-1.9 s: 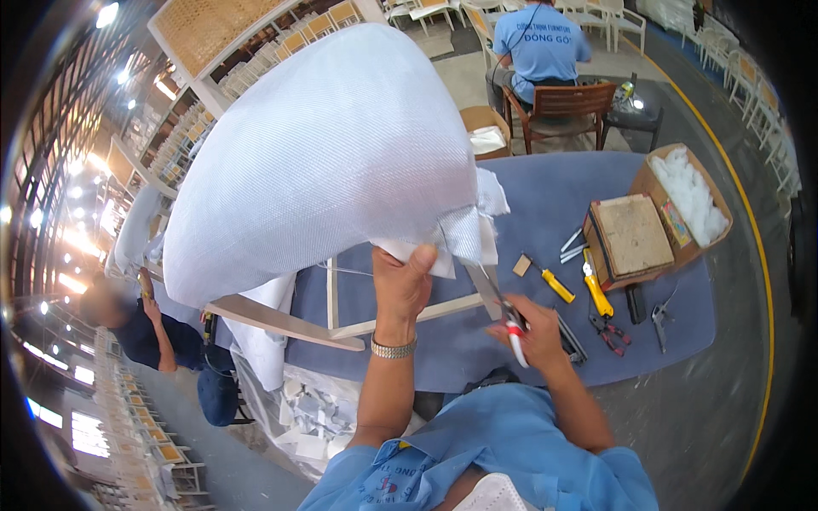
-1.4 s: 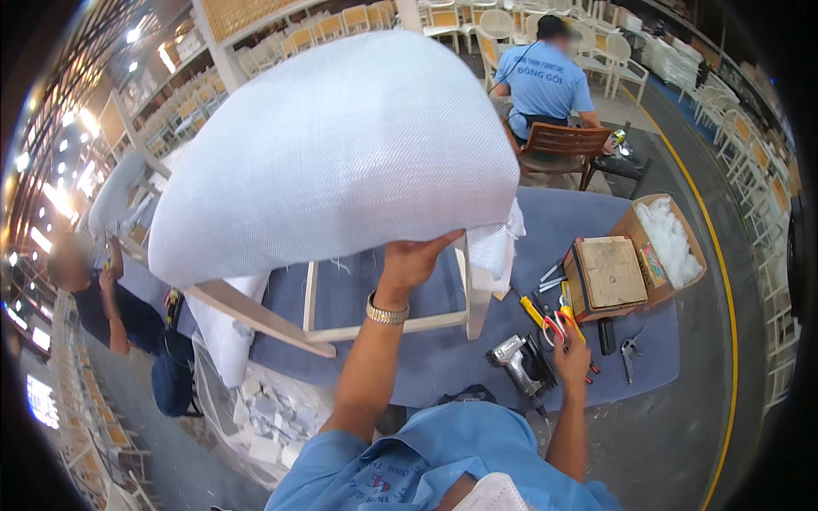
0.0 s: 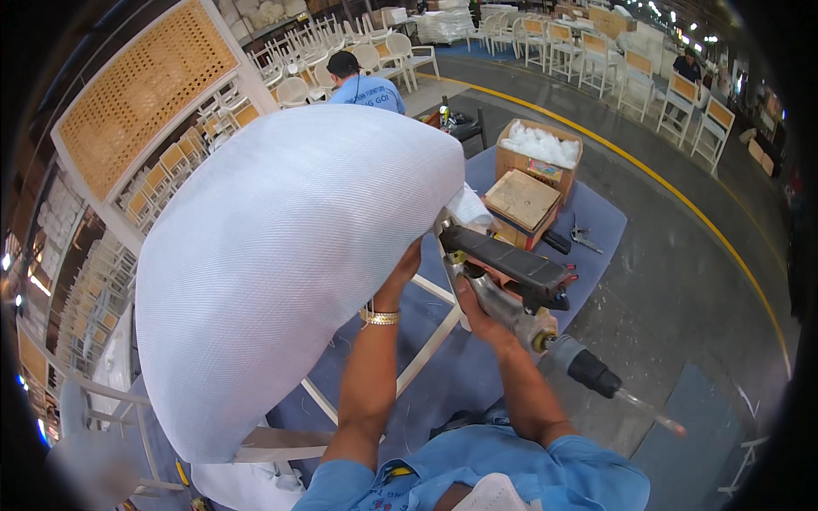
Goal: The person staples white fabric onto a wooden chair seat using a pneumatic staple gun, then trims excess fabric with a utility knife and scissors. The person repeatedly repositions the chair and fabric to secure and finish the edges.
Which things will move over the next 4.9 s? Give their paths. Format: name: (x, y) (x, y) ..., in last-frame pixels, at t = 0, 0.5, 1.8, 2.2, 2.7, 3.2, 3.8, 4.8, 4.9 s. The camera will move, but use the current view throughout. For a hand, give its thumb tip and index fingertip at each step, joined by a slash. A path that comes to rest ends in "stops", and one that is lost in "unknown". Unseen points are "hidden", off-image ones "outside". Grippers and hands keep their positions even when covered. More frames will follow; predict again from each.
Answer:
wooden chair with white fabric seat: (288, 268) (303, 250) (274, 290) (262, 305) (310, 317) (323, 308) (286, 327) (294, 365) (293, 368)
pneumatic staple gun: (505, 284) (528, 242) (521, 307) stops
yellow utility knife: (526, 258) (526, 258) (526, 258) (526, 258) (526, 258) (519, 257) (525, 243) (554, 308) (530, 314)
white fabric scrap: hidden hidden hidden hidden hidden hidden (437, 321) (442, 307) (441, 304)
left hand: (407, 232)/(419, 212) (460, 223)/(455, 202) (427, 258)/(429, 244) (401, 377)/(368, 382) (414, 451)/(371, 417) (426, 391)/(399, 372) (421, 333)/(405, 307) (433, 318)/(419, 296) (435, 318)/(422, 296)
right hand: (460, 287)/(468, 263) (475, 240)/(491, 218) (504, 323)/(508, 333) (505, 290)/(502, 290) (519, 282)/(515, 280) (521, 257)/(522, 254) (535, 261)/(528, 257) (546, 264)/(507, 308) (545, 254)/(497, 295)

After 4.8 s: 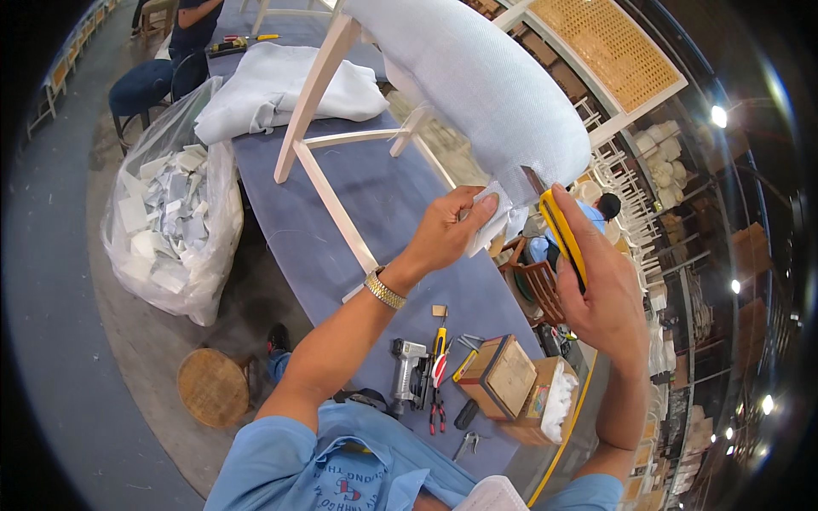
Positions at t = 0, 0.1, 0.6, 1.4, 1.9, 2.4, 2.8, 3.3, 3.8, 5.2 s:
yellow utility knife: (559, 227) (544, 221) (529, 210) (537, 226) (542, 235) (545, 243) (540, 225) (540, 227) (544, 240) (539, 233)
left hand: (492, 201)/(497, 204) (491, 204)/(496, 206) (494, 200)/(498, 208) (490, 200)/(497, 208) (489, 206)/(494, 216) (487, 212)/(491, 216) (490, 213)/(498, 211) (492, 213)/(498, 215) (487, 210)/(492, 214) (488, 224)/(494, 221)
right hand: (563, 257)/(555, 193) (567, 261)/(552, 200) (546, 259)/(527, 196) (553, 270)/(529, 213) (555, 282)/(534, 224) (552, 289)/(535, 232) (557, 279)/(543, 221) (555, 276)/(532, 216) (556, 284)/(536, 230) (549, 278)/(530, 222)

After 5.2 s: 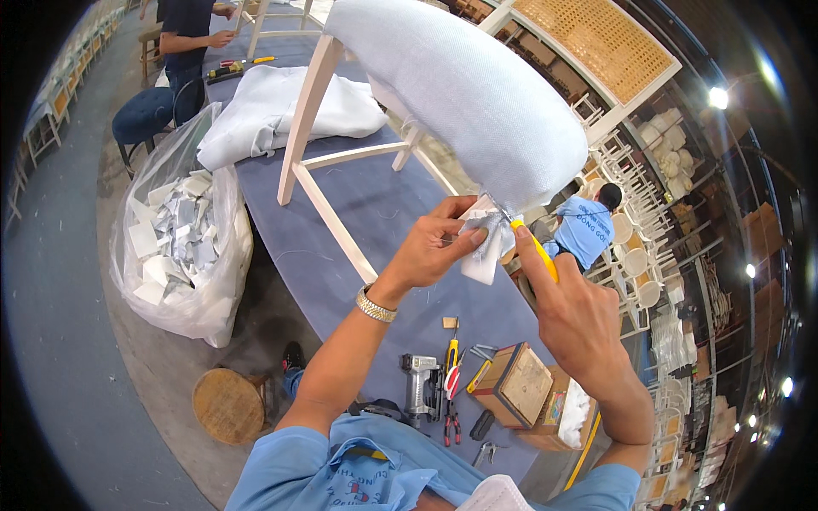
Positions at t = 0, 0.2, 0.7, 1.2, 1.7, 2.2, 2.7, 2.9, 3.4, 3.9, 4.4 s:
yellow utility knife: (532, 245) (531, 251) (539, 261) (540, 259) (529, 234) (533, 246) (559, 271) (615, 311) (553, 287) (566, 266) (495, 173)
white fabric scrap: (486, 245) (484, 243) (478, 246) (480, 249) (490, 244) (493, 245) (485, 251) (478, 254) (416, 177) (374, 175) (431, 175)
left hand: (483, 239)/(490, 235) (481, 236)/(490, 233) (475, 237)/(484, 233) (476, 249)/(481, 242) (486, 247)/(490, 242) (485, 246)/(492, 235) (482, 249)/(488, 240) (480, 252)/(483, 236) (423, 174)/(414, 163) (376, 175)/(374, 139) (430, 164)/(412, 175)
right hand: (547, 291)/(523, 235) (548, 293)/(522, 238) (554, 305)/(528, 249) (552, 302)/(530, 245) (557, 292)/(529, 230) (555, 292)/(523, 231) (582, 321)/(566, 261) (600, 325)/(633, 292) (552, 290)/(562, 270) (559, 264)/(562, 251) (498, 186)/(503, 164)

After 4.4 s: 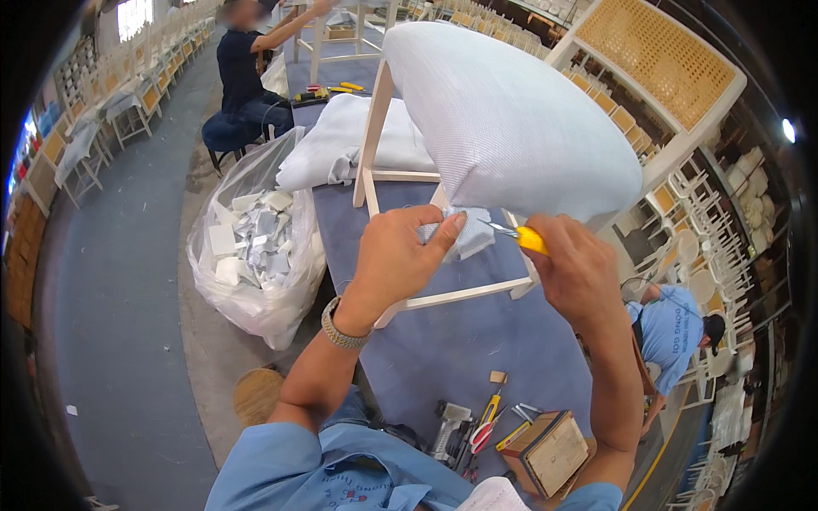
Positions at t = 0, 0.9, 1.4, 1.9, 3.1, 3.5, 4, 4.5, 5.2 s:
wooden chair with white fabric seat: (511, 134) (511, 134) (511, 134) (511, 134) (511, 134) (511, 134) (511, 134) (483, 129) (535, 167)
yellow utility knife: (527, 238) (499, 218) (516, 221) (536, 247) (505, 243) (518, 414) (499, 437) stops
white fabric scrap: (460, 234) (457, 237) (460, 239) (444, 258) (473, 312) (355, 355) (296, 299) hidden hidden
left hand: (456, 223)/(443, 232) (452, 227)/(439, 238) (451, 231)/(434, 244) (431, 250)/(418, 260) (462, 307)/(456, 305) (356, 343)/(353, 350) (291, 284)/(295, 290) (279, 169)/(277, 167) (395, 115)/(426, 150)
right hand: (531, 251)/(534, 228) (525, 233)/(524, 222) (538, 234)/(533, 221) (552, 259)/(552, 245) (522, 255)/(526, 239) (510, 409)/(515, 408) (483, 364)/(490, 354) (413, 258)/(438, 255) (568, 373)/(573, 348)

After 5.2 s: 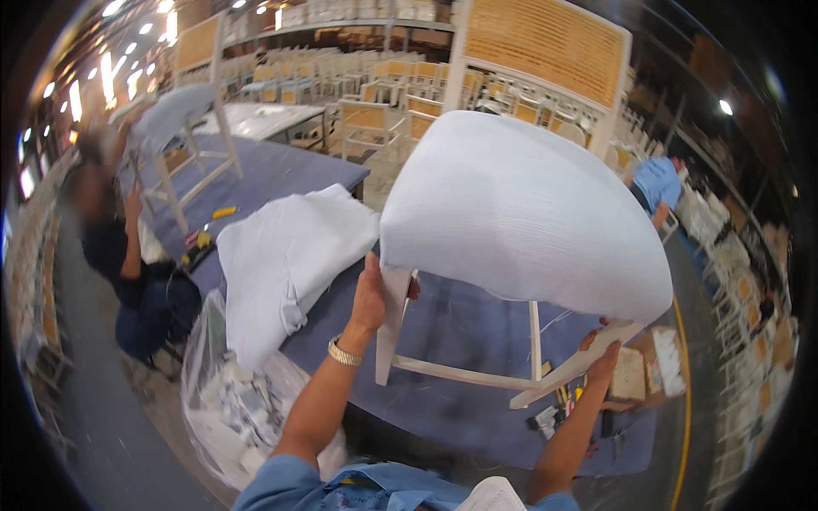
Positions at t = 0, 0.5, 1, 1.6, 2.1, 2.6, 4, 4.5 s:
wooden chair with white fabric seat: (518, 224) (515, 235) (517, 243) (495, 223) (527, 199) (526, 281) (534, 204) (589, 272)
pneumatic staple gun: (547, 422) (547, 422) (547, 422) (547, 422) (547, 422) (547, 422) (556, 434) (549, 452)
left hand: (364, 257)/(407, 268) (298, 212)/(331, 182) (311, 242)/(367, 192) (316, 274)/(334, 256) (337, 241)/(323, 219) (337, 288)/(323, 266) (382, 316)/(359, 290) (709, 287)/(739, 220)
right hand: (618, 343)/(603, 320) (605, 368)/(593, 348) (616, 328)/(613, 313) (599, 352)/(607, 325) (596, 358)/(598, 336) (598, 382)/(605, 357) (538, 437)/(548, 434) (534, 444)/(545, 439)

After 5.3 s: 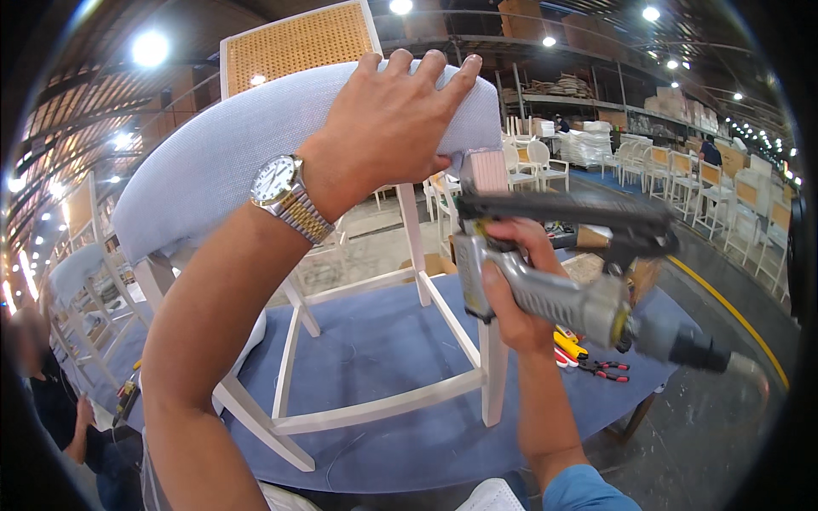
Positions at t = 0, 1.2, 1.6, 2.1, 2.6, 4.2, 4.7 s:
wooden chair with white fabric seat: (288, 160) (328, 155) (307, 180) (277, 159) (271, 161) (345, 159) (344, 156)
pneumatic staple gun: (550, 262) (534, 258) (545, 254) (526, 220) (517, 207) (574, 406) (559, 411)
left hand: (437, 150)/(471, 62) (444, 70)/(425, 20) (445, 152)/(444, 49) (421, 145)/(456, 55) (418, 143)/(457, 56) (465, 162)/(453, 60) (390, 145)/(409, 57)
right hand: (487, 267)/(495, 230) (484, 263)/(491, 221) (485, 254)/(491, 210) (452, 238)/(457, 197) (452, 225)/(459, 193) (568, 394)/(553, 398) (549, 411)/(537, 437)

